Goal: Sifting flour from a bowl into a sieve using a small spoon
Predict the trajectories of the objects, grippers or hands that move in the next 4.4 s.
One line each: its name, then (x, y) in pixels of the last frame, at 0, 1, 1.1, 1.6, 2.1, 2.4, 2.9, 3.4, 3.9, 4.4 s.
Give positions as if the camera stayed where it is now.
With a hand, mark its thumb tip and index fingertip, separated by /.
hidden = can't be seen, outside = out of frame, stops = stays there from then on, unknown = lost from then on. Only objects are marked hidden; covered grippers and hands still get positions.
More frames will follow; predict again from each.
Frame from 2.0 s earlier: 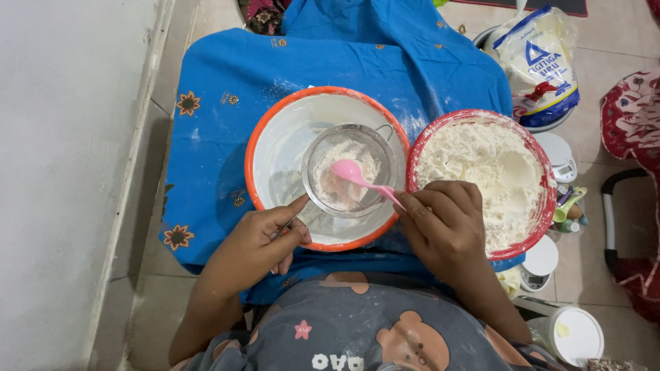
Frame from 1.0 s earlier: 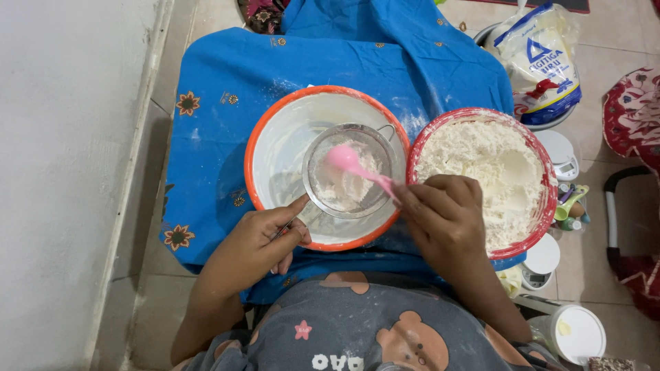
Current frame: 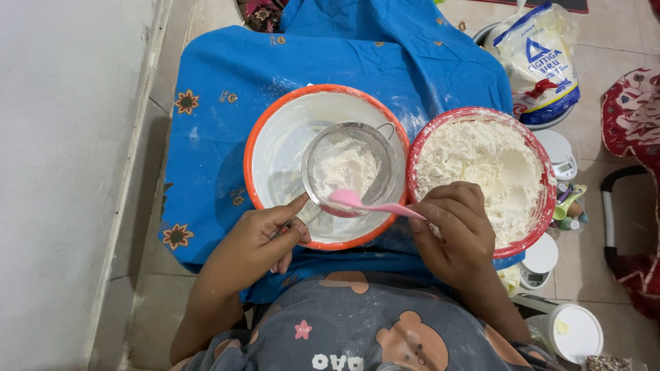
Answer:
pink plastic spoon: (371, 207) (355, 193) (356, 191) (361, 194) (373, 192) (378, 195) (361, 196) (369, 190) (377, 199) (364, 196)
right hand: (411, 212)/(406, 206) (391, 208)/(388, 199) (394, 204)/(391, 195) (398, 208)/(398, 201) (409, 203)/(407, 198) (417, 200)/(413, 196) (388, 207)/(398, 205) (391, 203)/(404, 208) (391, 209)/(407, 216) (388, 210)/(388, 193)

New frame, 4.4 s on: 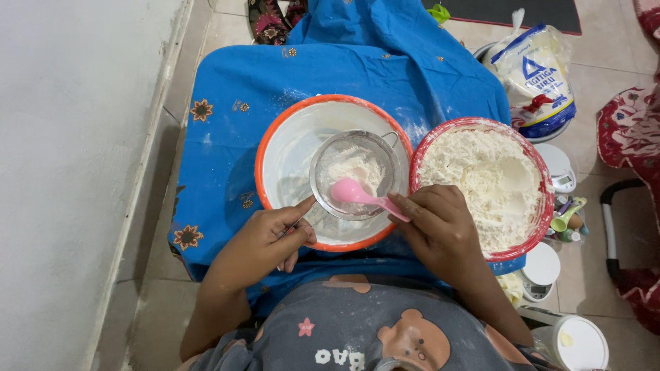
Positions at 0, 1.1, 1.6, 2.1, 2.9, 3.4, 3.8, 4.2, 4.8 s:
pink plastic spoon: (367, 199) (357, 187) (361, 199) (373, 183) (372, 190) (371, 194) (373, 194) (369, 199) (357, 196)
metal mesh sieve: (356, 175) (355, 176) (355, 175) (354, 174) (353, 175) (352, 173) (353, 170) (349, 169) (343, 169)
left hand: (303, 231)/(319, 200) (304, 230)/(318, 201) (305, 230)/(319, 199) (305, 228)/(319, 202) (304, 230)/(315, 198) (305, 229)/(316, 197) (303, 229)/(313, 196) (302, 229)/(309, 194) (302, 227)/(306, 197)
right hand: (390, 212)/(390, 197) (384, 212)/(376, 197) (381, 220)/(380, 207) (390, 206)/(388, 192) (391, 210)/(389, 197) (393, 211)/(390, 199) (393, 215)/(391, 201) (393, 222)/(388, 206) (488, 207)/(500, 200)

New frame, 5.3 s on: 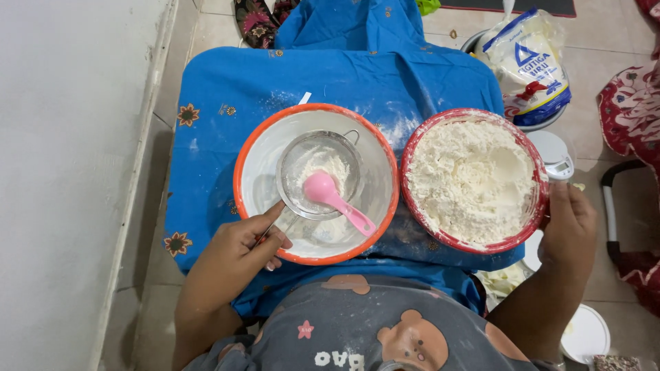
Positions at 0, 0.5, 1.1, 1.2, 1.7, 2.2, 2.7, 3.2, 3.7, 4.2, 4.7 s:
pink plastic spoon: (337, 201) (333, 202) (332, 201) (333, 200) (346, 197) (368, 179) (367, 196) (368, 191) (368, 201) (368, 181) (352, 210)
metal mesh sieve: (320, 175) (316, 175) (315, 175) (315, 175) (332, 173) (337, 176) stops
red bowl of flour: (474, 180) (459, 175) stops
left hand: (281, 239)/(285, 206) (277, 240)/(283, 208) (275, 241)/(281, 209) (276, 241)/(282, 209) (288, 244)/(296, 203) (292, 244)/(301, 205) (298, 242)/(302, 205) (300, 246)/(302, 210) (296, 245)/(300, 207) (292, 240)/(299, 206) (290, 241)/(297, 206)
right hand: (565, 184)/(546, 184) (536, 174)/(525, 178) (566, 178)/(568, 180) (540, 185)/(552, 193) (380, 227)/(362, 201) (384, 206)/(384, 178) (385, 214)/(385, 197) (389, 210)/(386, 193) (392, 219)/(390, 201) (387, 205)/(385, 187) (379, 225)/(371, 211)

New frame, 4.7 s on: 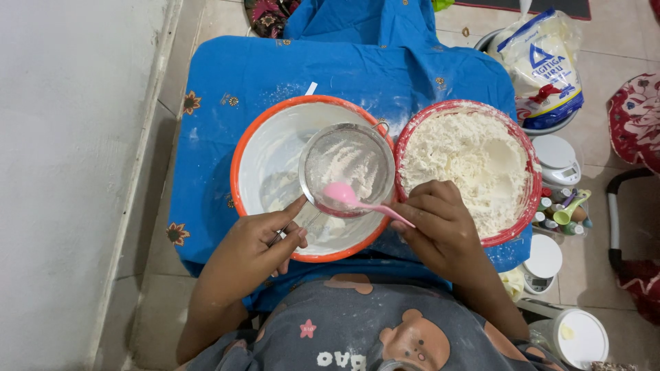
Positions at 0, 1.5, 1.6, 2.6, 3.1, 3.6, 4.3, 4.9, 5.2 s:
pink plastic spoon: (363, 205) (382, 192) (385, 198) (359, 191) (354, 198) (370, 168) (364, 189) (358, 206) (362, 190)
right hand: (391, 221)/(383, 207) (411, 202)/(402, 190) (416, 201)/(405, 192) (385, 213)/(380, 198) (385, 216)/(374, 198) (391, 203)/(388, 184) (385, 213)/(384, 197) (388, 220)/(383, 208) (386, 214)/(382, 197)

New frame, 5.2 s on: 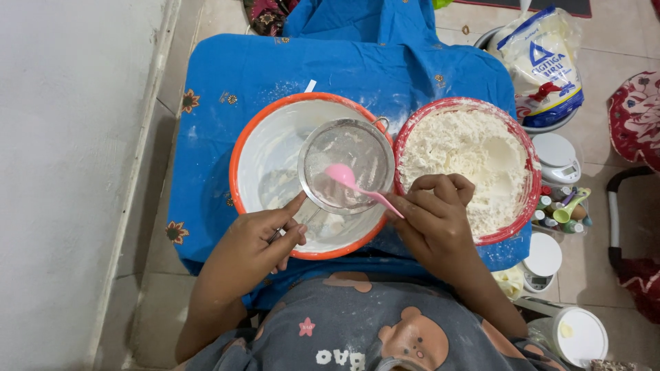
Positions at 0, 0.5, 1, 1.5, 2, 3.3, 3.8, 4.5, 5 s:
pink plastic spoon: (361, 190) (376, 178) (385, 178) (382, 193) (428, 170) (460, 184) (444, 206) (516, 187) (500, 180)
right hand: (385, 213)/(381, 197) (395, 201)/(393, 183) (414, 192)/(409, 182) (412, 201)/(405, 193) (456, 202)/(449, 185) (480, 200)/(483, 192) (463, 221)/(465, 211) (553, 196)/(552, 185) (514, 186)/(511, 180)

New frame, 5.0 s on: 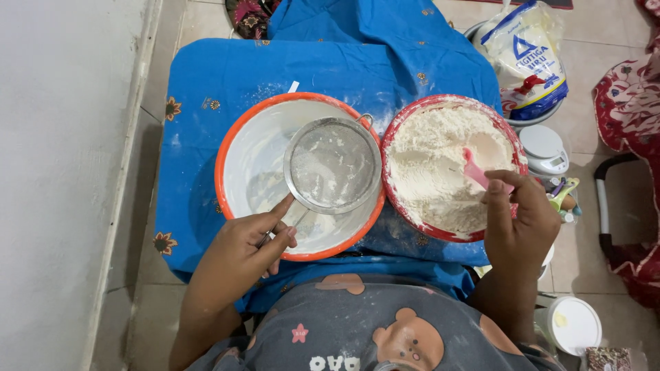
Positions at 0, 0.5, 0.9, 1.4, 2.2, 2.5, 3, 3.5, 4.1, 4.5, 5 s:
pink plastic spoon: (482, 177) (481, 172) (487, 169) (486, 163) (353, 175) (360, 170) (369, 174) (349, 202) (363, 168) (340, 187) (338, 190)
right hand: (496, 182)/(492, 176) (504, 177)/(495, 173) (517, 170)/(507, 167) (534, 176)/(515, 167) (369, 198)/(368, 176) (383, 199)/(381, 179) (395, 191)/(394, 171) (380, 214)/(375, 200) (388, 196)/(388, 177) (371, 210)/(366, 192) (368, 215)/(362, 196)

